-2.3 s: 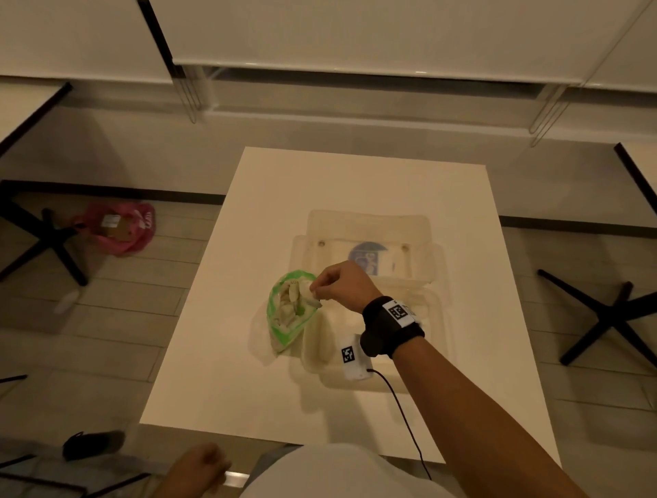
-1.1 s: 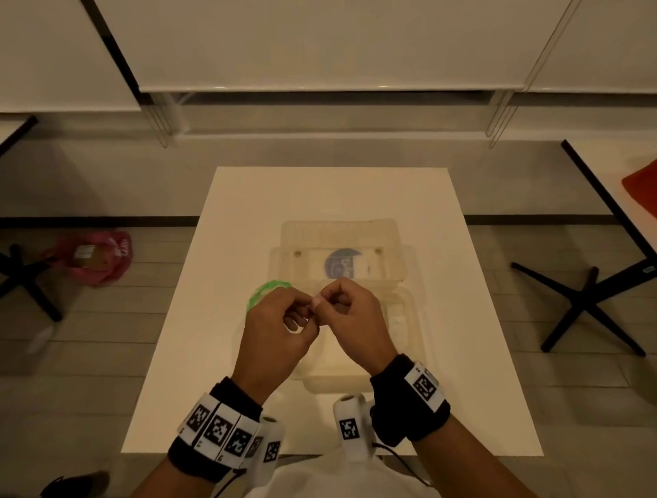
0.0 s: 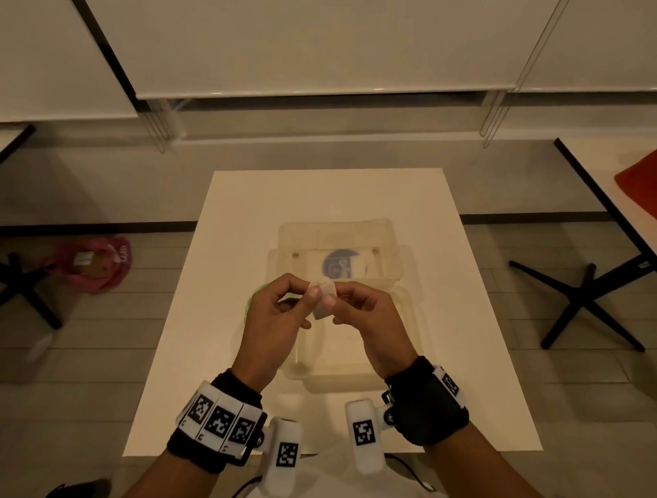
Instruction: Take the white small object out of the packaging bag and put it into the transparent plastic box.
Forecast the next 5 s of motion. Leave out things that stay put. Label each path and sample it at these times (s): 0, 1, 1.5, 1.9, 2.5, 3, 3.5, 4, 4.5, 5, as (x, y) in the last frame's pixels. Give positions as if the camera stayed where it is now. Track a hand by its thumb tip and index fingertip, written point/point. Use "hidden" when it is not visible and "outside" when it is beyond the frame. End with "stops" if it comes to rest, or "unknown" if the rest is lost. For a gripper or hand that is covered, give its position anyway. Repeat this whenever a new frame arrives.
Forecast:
small white sachet: (323, 298) (331, 282) (327, 284) (334, 286) (327, 293) (332, 292) (329, 293) (324, 300) (332, 293) (324, 287)
left hand: (315, 287)/(315, 295) (325, 296)/(319, 295) (325, 295)/(321, 292) (315, 292)/(316, 282) (323, 287)/(321, 288) (313, 279)/(318, 274) (316, 280)/(320, 283) (314, 280)/(318, 283) (307, 289)/(321, 259) (317, 275)/(326, 284)
right hand: (328, 299)/(322, 294) (335, 292)/(332, 293) (336, 293)/(335, 292) (343, 287)/(338, 290) (332, 294)/(329, 291) (338, 287)/(336, 294) (333, 294)/(328, 295) (325, 307)/(324, 310) (342, 290)/(332, 304) (355, 282)/(341, 281)

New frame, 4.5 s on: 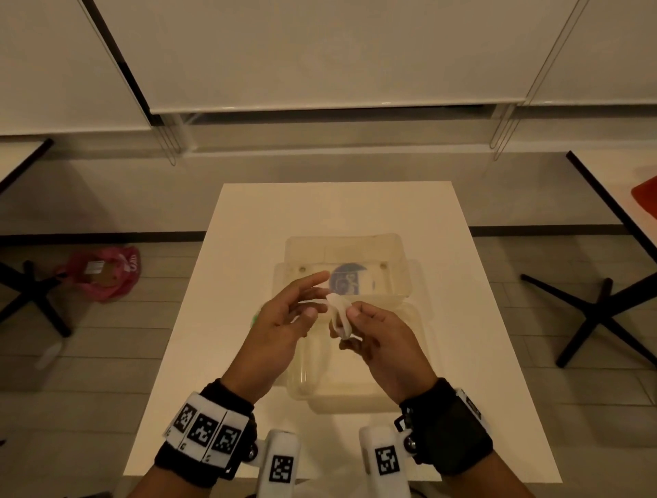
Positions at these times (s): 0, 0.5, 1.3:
small white sachet: (339, 314) (330, 308) (328, 345)
left hand: (313, 309)/(327, 279) (323, 296)/(332, 305) (338, 315)/(352, 327)
right hand: (349, 311)/(339, 326) (362, 302)/(348, 301) (336, 321)/(328, 316)

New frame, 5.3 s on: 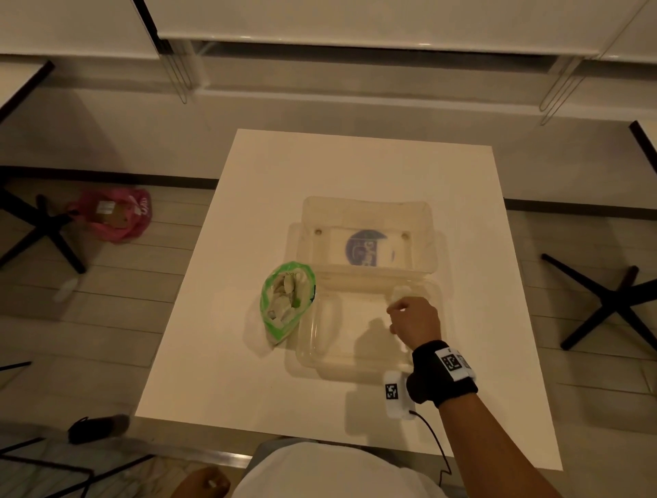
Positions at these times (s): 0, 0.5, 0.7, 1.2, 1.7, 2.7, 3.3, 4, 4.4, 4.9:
small white sachet: hidden hidden hidden (298, 289) (337, 303) (336, 289) (321, 299) (342, 295) (348, 282) (358, 286)

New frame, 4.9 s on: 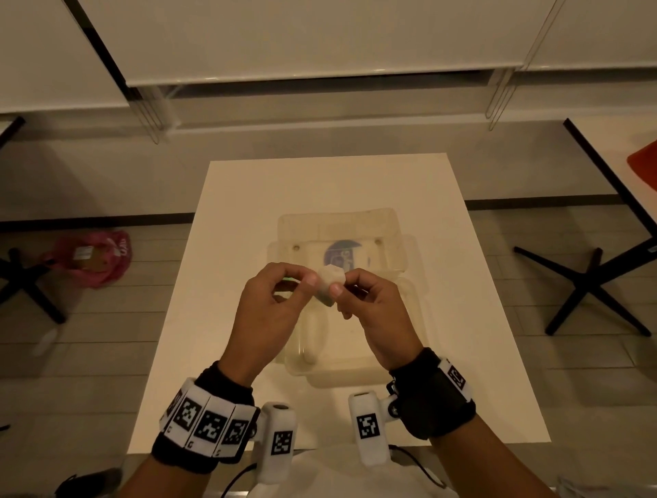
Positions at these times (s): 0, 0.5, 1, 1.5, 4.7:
small white sachet: (328, 283) (323, 288) (333, 296) (332, 289) (380, 304)
left hand: (311, 275)/(313, 276) (309, 281)/(320, 296) (308, 281)/(327, 292) (320, 285)/(324, 291) unknown
right hand: (333, 286)/(332, 292) (349, 274)/(334, 287) (342, 285)/(341, 289) (342, 284)/(342, 288) unknown

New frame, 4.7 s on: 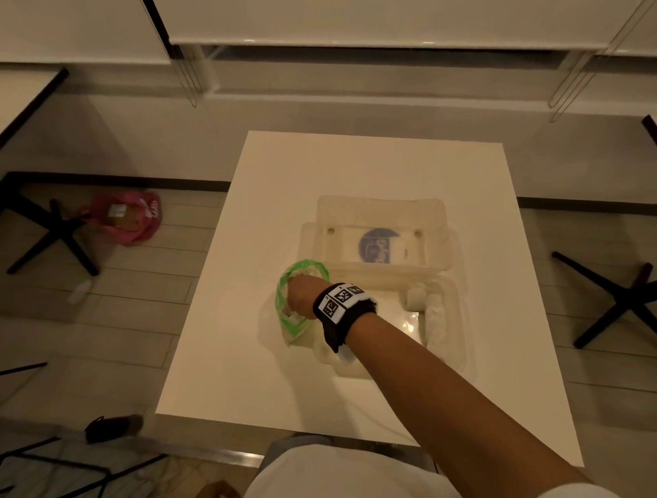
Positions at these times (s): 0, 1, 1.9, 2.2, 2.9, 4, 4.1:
small white sachet: hidden (310, 281) (365, 293) (369, 296) hidden (378, 279) (379, 286)

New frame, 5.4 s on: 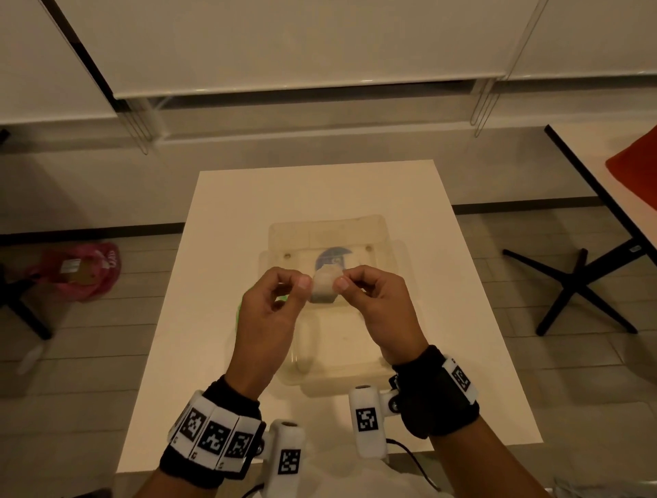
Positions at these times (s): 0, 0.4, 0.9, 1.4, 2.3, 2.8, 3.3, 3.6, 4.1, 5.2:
small white sachet: (324, 284) (321, 284) (319, 289) (322, 296) (351, 287) hidden hidden hidden hidden (372, 319)
left hand: (310, 277)/(306, 283) (318, 289)/(317, 293) (303, 286)/(322, 301) (298, 290)/(323, 294) (302, 314)/(302, 308) (229, 454)/(233, 451) unknown
right hand: (338, 280)/(335, 286) (351, 266)/(342, 276) (346, 277)/(334, 271) (327, 285)/(328, 291) (364, 287)/(365, 287) (378, 318)/(377, 317) unknown

